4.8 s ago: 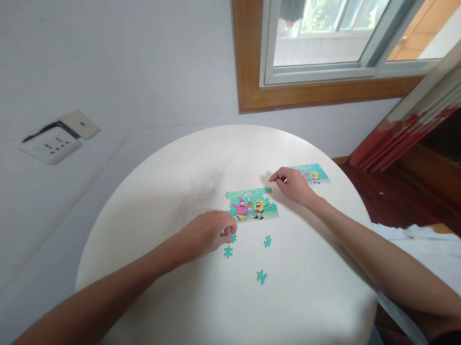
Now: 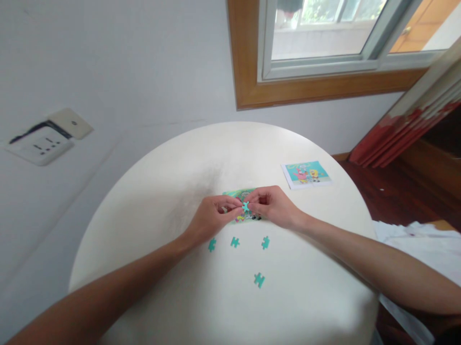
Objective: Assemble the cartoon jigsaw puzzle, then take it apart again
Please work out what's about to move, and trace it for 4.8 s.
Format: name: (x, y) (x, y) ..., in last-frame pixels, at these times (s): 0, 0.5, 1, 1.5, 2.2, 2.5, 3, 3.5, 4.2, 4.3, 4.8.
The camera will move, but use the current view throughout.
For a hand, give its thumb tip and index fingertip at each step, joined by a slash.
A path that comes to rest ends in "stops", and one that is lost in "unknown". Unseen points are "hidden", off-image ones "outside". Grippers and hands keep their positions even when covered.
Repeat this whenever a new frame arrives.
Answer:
teal jigsaw piece: (246, 207) (265, 195) (265, 195) (265, 188) (266, 192) (265, 195) stops
right hand: (247, 207)/(245, 206) (268, 191)/(267, 193) (267, 192)/(267, 196) (267, 185)/(266, 187) (269, 191)/(269, 192) (267, 194)/(267, 195) (268, 194)/(266, 196) (267, 193)/(266, 195) (276, 191)/(262, 194) stops

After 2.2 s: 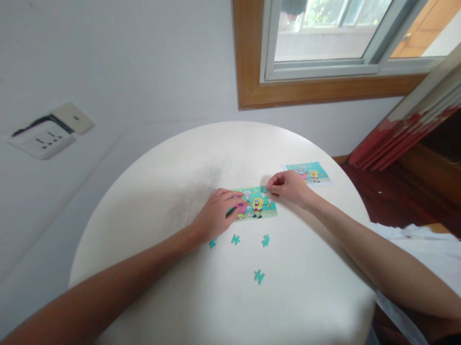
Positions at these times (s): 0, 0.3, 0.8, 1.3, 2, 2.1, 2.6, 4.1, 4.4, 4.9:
teal jigsaw piece: (236, 240) (236, 240) (236, 240) (236, 240) (236, 240) (236, 240) (236, 240) (236, 240) (239, 243) (249, 226)
left hand: (240, 207)/(248, 203) (240, 207)/(248, 204) (240, 207)/(248, 204) (240, 207)/(248, 204) (240, 207)/(247, 204) (240, 207)/(247, 204) (240, 207)/(247, 204) (227, 193)/(237, 189) stops
right hand: (270, 190)/(269, 191) (267, 193)/(268, 194) (268, 193)/(267, 195) (268, 192)/(267, 194) (277, 190)/(263, 193) (277, 192)/(262, 195) (279, 190)/(263, 194) (243, 238)/(237, 241) (244, 242)/(239, 243) (250, 225)/(246, 232)

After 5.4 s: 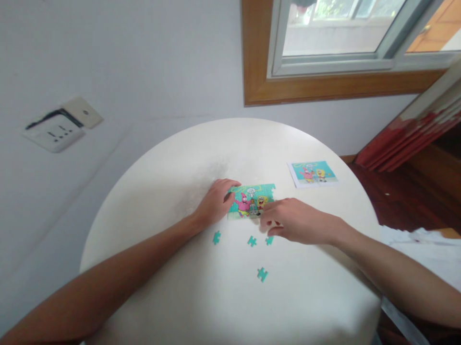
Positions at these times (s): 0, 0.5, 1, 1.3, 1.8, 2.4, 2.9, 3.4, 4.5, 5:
teal jigsaw piece: (269, 241) (268, 243) (279, 174) (275, 186) stops
right hand: (270, 230)/(269, 234) (279, 239)/(274, 247) (279, 173)/(278, 177) (277, 181)/(276, 181) (276, 189)/(276, 190) (275, 188)/(278, 190) (274, 188)/(277, 190) (275, 186)/(278, 189) (277, 189)/(274, 192) (276, 187)/(274, 189)

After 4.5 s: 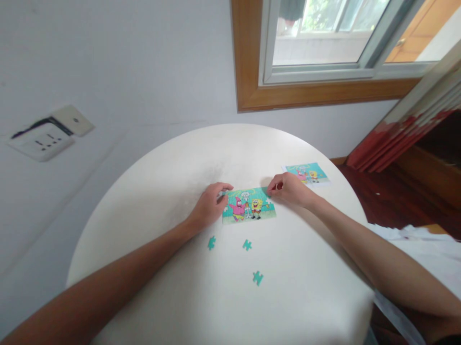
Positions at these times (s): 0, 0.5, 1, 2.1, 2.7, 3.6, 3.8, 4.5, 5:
teal jigsaw piece: (247, 244) (247, 244) (248, 248) (271, 198) (270, 199) stops
teal jigsaw piece: (258, 278) (258, 278) (258, 278) (258, 278) (258, 278) (258, 278) (258, 278) (256, 277) (236, 228)
left hand: (226, 196)/(233, 190) (225, 197)/(233, 190) (225, 197)/(233, 190) (226, 197)/(233, 190) (226, 197)/(233, 191) (235, 205)/(243, 197) (259, 271)/(266, 258) (259, 281)/(258, 279) (250, 261)/(248, 260)
right hand: (271, 192)/(269, 195) (270, 190)/(268, 193) (250, 254)/(250, 251) (271, 199)/(271, 199) (272, 197)/(274, 196) (270, 197)/(276, 196) (269, 190)/(277, 194) (269, 184)/(279, 197) (269, 181)/(274, 193)

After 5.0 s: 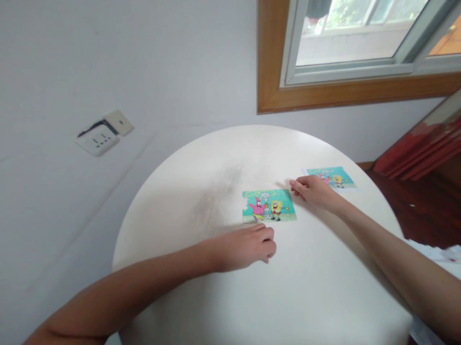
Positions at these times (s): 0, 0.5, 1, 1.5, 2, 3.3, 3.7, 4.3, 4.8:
teal jigsaw piece: (255, 225) (241, 189) (244, 196) stops
teal jigsaw piece: (232, 238) (232, 238) (232, 238) (232, 238) (232, 238) (233, 237) (235, 237) (238, 200) (238, 206)
left hand: (270, 260)/(267, 259) (241, 190)/(243, 187) (245, 198)/(245, 198) (245, 196)/(245, 195) (236, 198)/(248, 201) (230, 243)/(234, 237) (230, 241)/(235, 240) (240, 197)/(239, 200) (241, 202)/(241, 201)
right hand: (290, 182)/(294, 195) (290, 181)/(294, 194) (290, 184)/(297, 196) (290, 185)/(296, 196) (288, 185)/(292, 194) (287, 187)/(291, 196) (287, 186)/(290, 195) (310, 162)/(306, 170) (302, 166)/(299, 175)

